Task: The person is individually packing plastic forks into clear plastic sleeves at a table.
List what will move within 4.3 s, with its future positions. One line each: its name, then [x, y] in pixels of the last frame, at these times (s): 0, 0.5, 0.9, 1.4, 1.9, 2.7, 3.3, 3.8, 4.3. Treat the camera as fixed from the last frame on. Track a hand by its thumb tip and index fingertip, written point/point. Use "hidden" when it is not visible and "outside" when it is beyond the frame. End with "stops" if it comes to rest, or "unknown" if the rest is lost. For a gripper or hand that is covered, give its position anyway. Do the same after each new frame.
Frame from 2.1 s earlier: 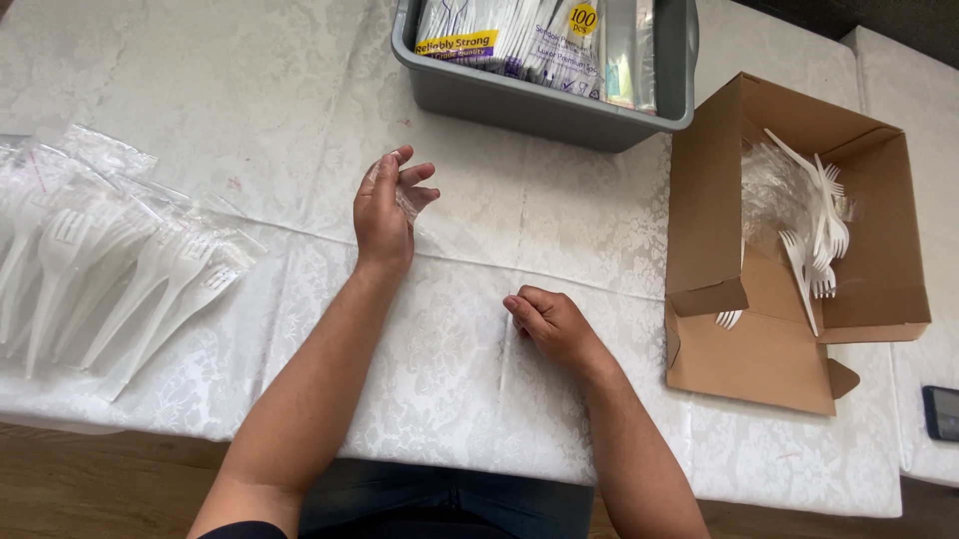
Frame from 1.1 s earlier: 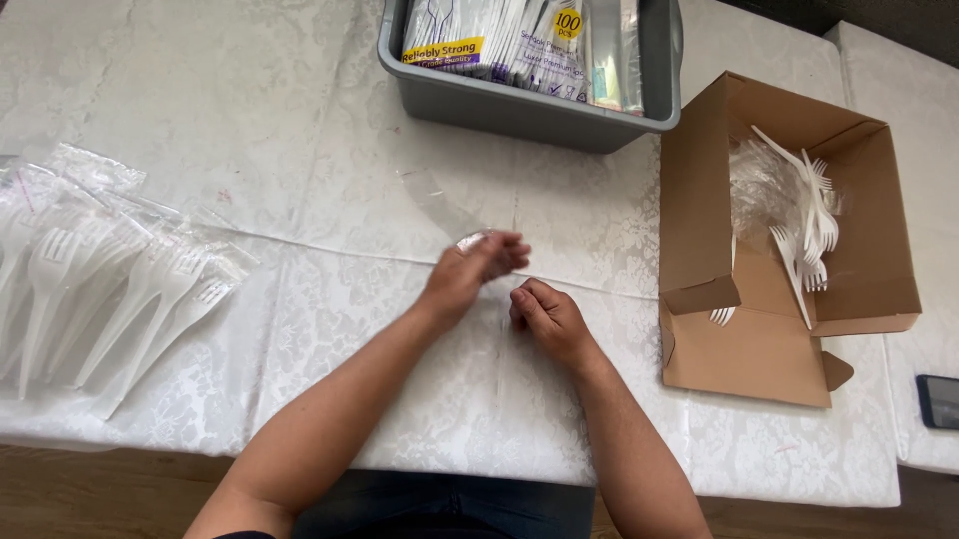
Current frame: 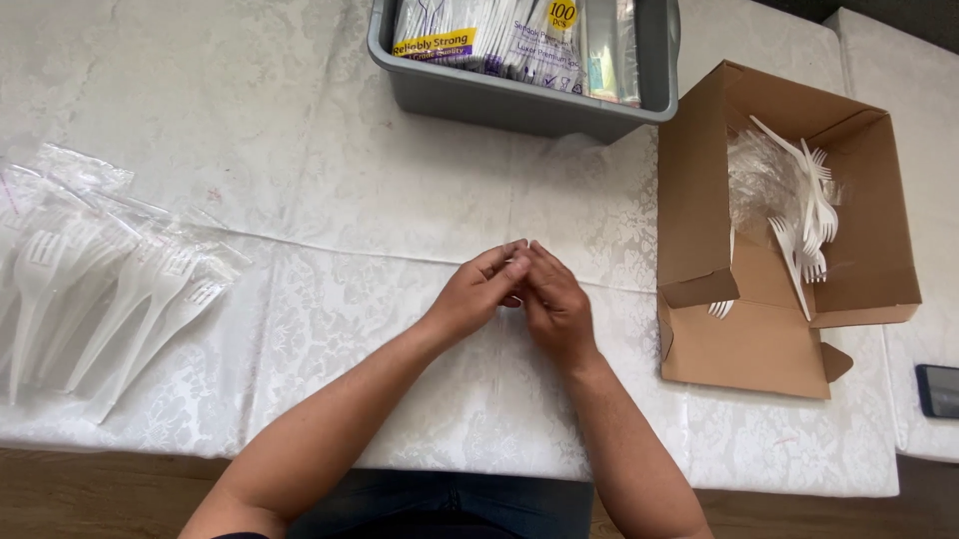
clear plastic sleeve: [524, 237] [483, 249] [493, 240] [454, 252] [434, 255] [458, 278] [447, 263] [460, 293] [475, 307]
white plastic fork: [722, 307] [722, 307] [722, 307] [722, 307] [722, 307] [729, 263] [838, 249] [591, 248] [594, 253]
left hand: [523, 260]/[519, 237] [475, 238]/[502, 212] [489, 243]/[514, 222] [410, 183]/[437, 176] [389, 173]/[412, 165] [430, 191]/[452, 188] [435, 194]/[456, 191] [473, 219]/[485, 212] [503, 244]/[506, 247]
right hand: [519, 279]/[517, 254] [541, 286]/[522, 256] [504, 288]/[499, 299] [497, 306]/[504, 330] [491, 338]/[502, 352] [727, 285]/[744, 277] [787, 288]/[821, 269] [613, 264]/[635, 252] [646, 249]/[642, 238]

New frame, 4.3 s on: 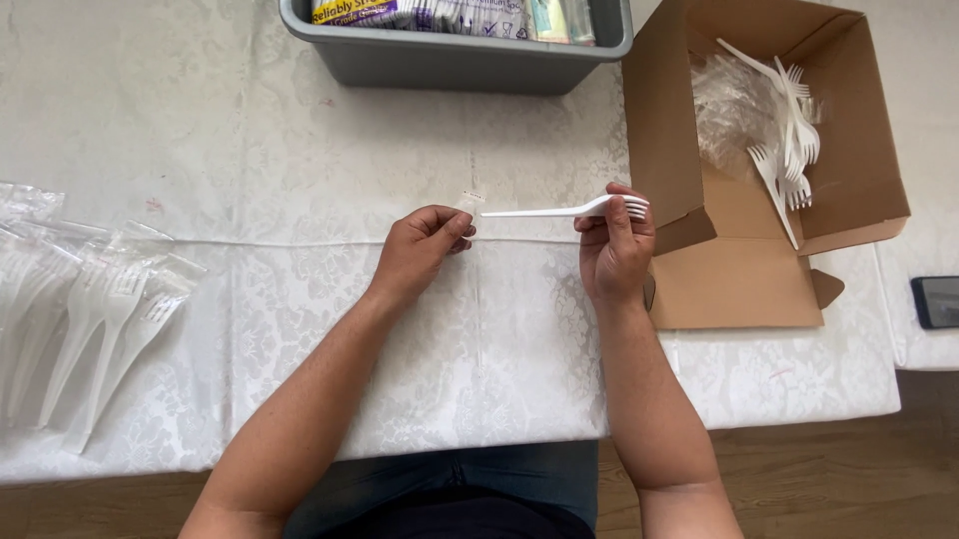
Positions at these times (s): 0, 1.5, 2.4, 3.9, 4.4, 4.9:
clear plastic sleeve: [447, 284] [444, 254] [445, 241] [450, 244] [442, 235] [469, 235]
white plastic fork: [566, 211] [531, 214] [461, 228] [422, 233] [407, 226] [419, 227]
left hand: [465, 215]/[471, 217] [480, 253]/[489, 212] [474, 219]/[483, 205] [479, 225]/[489, 213] [458, 209]/[478, 200] [455, 213]/[463, 190]
right hand: [618, 200]/[612, 189] [575, 207]/[580, 193] [539, 225]/[540, 209] [498, 256]/[503, 234] [520, 234]/[514, 228] [535, 238]/[524, 199]

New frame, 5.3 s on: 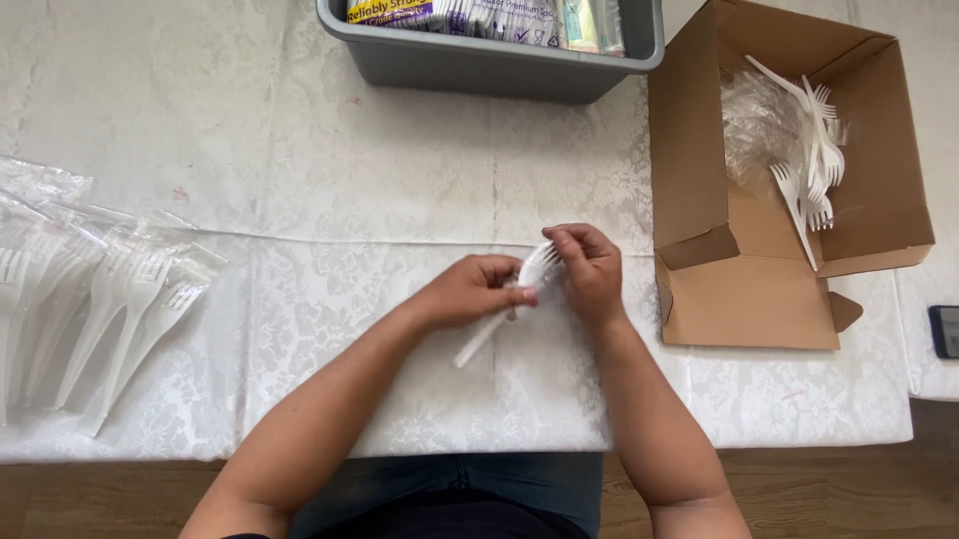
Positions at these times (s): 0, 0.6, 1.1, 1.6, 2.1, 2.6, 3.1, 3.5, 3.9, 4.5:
clear plastic sleeve: [517, 296] [483, 270] [491, 256] [496, 263] [485, 275] [471, 269] [504, 271] [490, 264] [478, 261] [500, 325]
white plastic fork: [508, 304] [486, 261] [506, 282] [504, 292] [499, 304] [495, 308] [509, 293] [504, 297] [499, 303] [495, 362]
left hand: [528, 278]/[542, 268] [489, 217]/[493, 211] [502, 224]/[521, 223] [505, 229]/[518, 221] [483, 213]/[497, 211] [426, 186]/[471, 202] [513, 243]/[523, 232] [480, 212]/[494, 211] [437, 189]/[468, 204] [507, 241]/[523, 257]
right hand: [565, 232]/[554, 230] [493, 288]/[490, 255] [497, 287]/[496, 285] [489, 285]/[491, 287] [481, 304]/[493, 308] [479, 318]/[494, 319] [492, 277]/[491, 290] [487, 276]/[486, 295] [479, 286]/[479, 305] [518, 246]/[514, 237]

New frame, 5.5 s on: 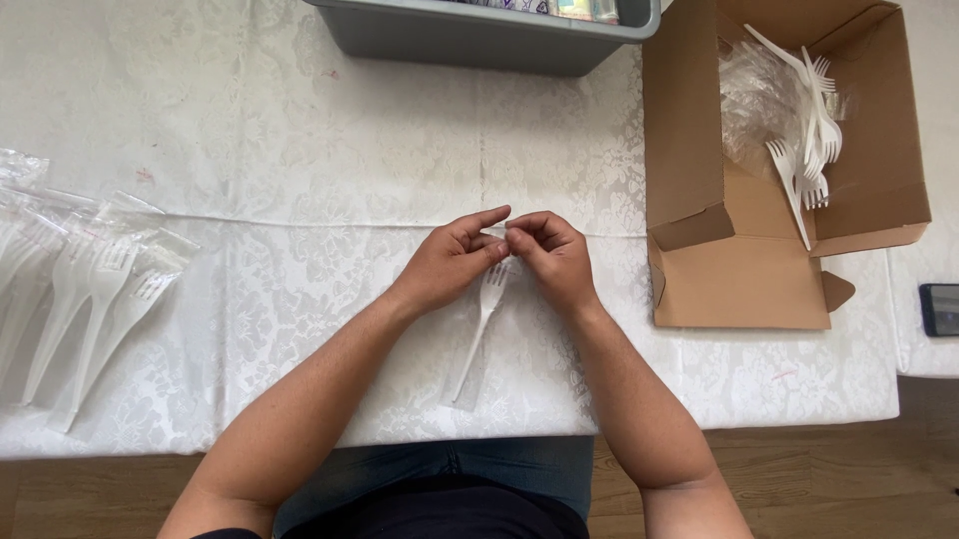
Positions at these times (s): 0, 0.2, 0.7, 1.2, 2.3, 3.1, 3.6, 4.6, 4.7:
clear plastic sleeve: [485, 314] [479, 307] [472, 308] [471, 310] [471, 308] [453, 336] [478, 312] [484, 301] [483, 301]
white plastic fork: [481, 329] [470, 325] [463, 320] [462, 322] [461, 322] [450, 343] [476, 318] [478, 309] [477, 308]
left hand: [505, 248]/[510, 207] [508, 247]/[512, 216] [509, 244]/[512, 249] [507, 240]/[512, 244] [505, 239]/[510, 242] [517, 268]/[522, 277] [518, 255]/[520, 257] [521, 250]/[516, 264] [521, 251]/[516, 266]
right hand: [512, 230]/[509, 220] [516, 228]/[518, 225] [520, 219]/[513, 227] [529, 214]/[514, 217] [528, 211]/[525, 230] [530, 276]/[533, 269] [530, 229]/[526, 226] [533, 208]/[522, 213] [537, 204]/[524, 210]

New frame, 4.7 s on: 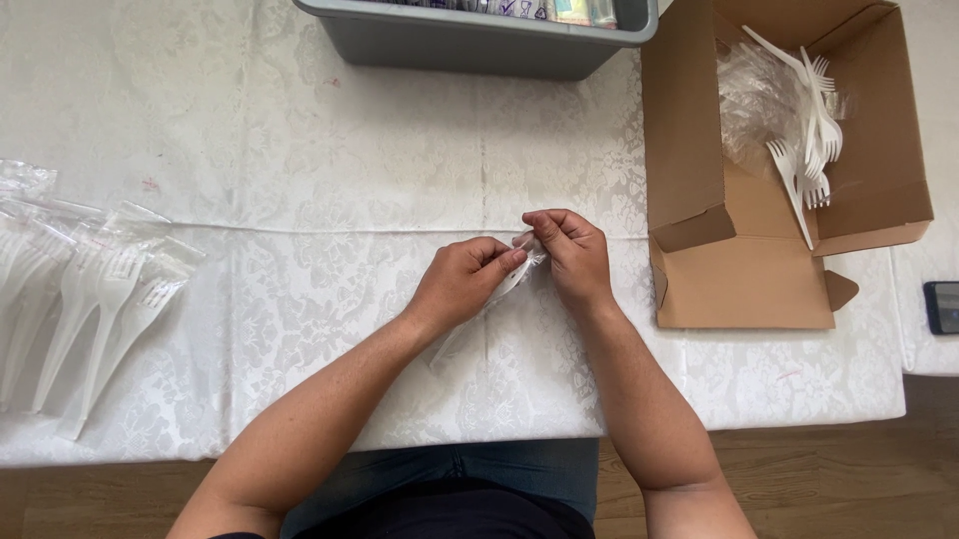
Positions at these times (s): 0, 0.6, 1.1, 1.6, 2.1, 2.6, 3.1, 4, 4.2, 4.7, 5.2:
clear plastic sleeve: [485, 304] [486, 305] [487, 300] [494, 272] [88, 343] [50, 323] hidden hidden hidden hidden hidden
white plastic fork: [479, 311] [481, 313] [482, 304] [485, 283] [85, 357] [50, 336] hidden hidden hidden hidden hidden
left hand: [522, 254]/[517, 269] [521, 255]/[519, 266] [517, 253]/[516, 260] [509, 260]/[511, 255] [193, 248]/[201, 259] [95, 259]/[36, 237] [183, 315]/[177, 320] [183, 334]/[193, 323] [201, 341]/[204, 324] unknown
right hand: [538, 207]/[525, 214] [539, 212]/[529, 209] [540, 212]/[526, 211] [553, 214]/[562, 217] [615, 183]/[595, 181] [548, 210]/[546, 196] [538, 211]/[534, 206] [538, 313]/[539, 302] [585, 365]/[591, 357] [755, 198]/[792, 179] [725, 88]/[717, 83]

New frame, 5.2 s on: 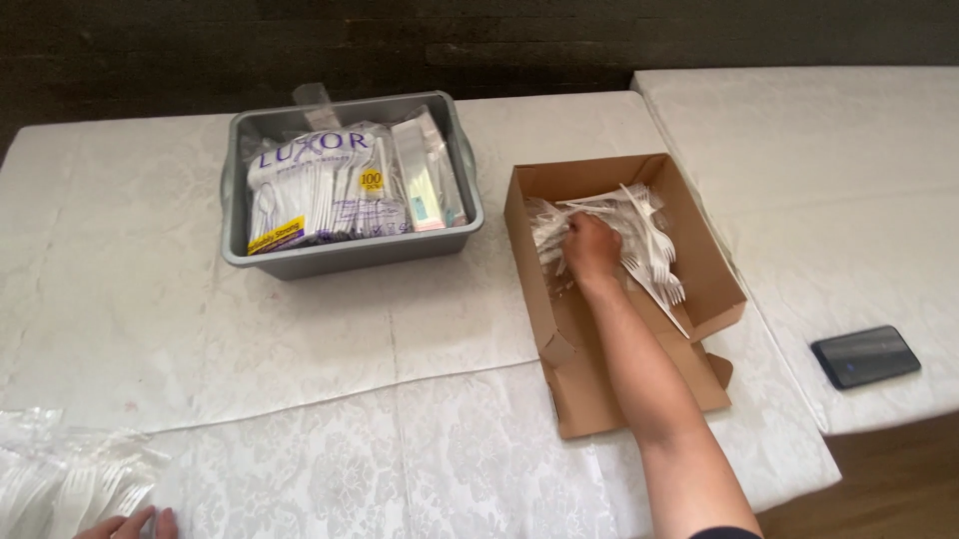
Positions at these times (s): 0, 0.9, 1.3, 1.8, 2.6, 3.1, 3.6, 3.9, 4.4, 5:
clear plastic sleeve: hidden [627, 208] [345, 390] [322, 355] [342, 359] [322, 374] [321, 389] [339, 388] [338, 378] [316, 396]
left hand: [172, 515]/[157, 508] [229, 496]/[218, 492] [334, 360]/[374, 359] [329, 356]/[356, 344] [364, 382]/[390, 382] [301, 350]/[331, 348] [225, 347]/[265, 339] [218, 348]/[262, 331] [328, 361]/[359, 365] [222, 348]/[254, 344]
right hand: [571, 229]/[567, 226] [668, 193]/[669, 175] [338, 415]/[321, 412] [371, 421]/[370, 386] [373, 407]/[368, 427] [392, 410]/[397, 433] [395, 416]/[402, 437] [388, 410]/[391, 434] [376, 409]/[381, 435] [382, 411]/[389, 436]

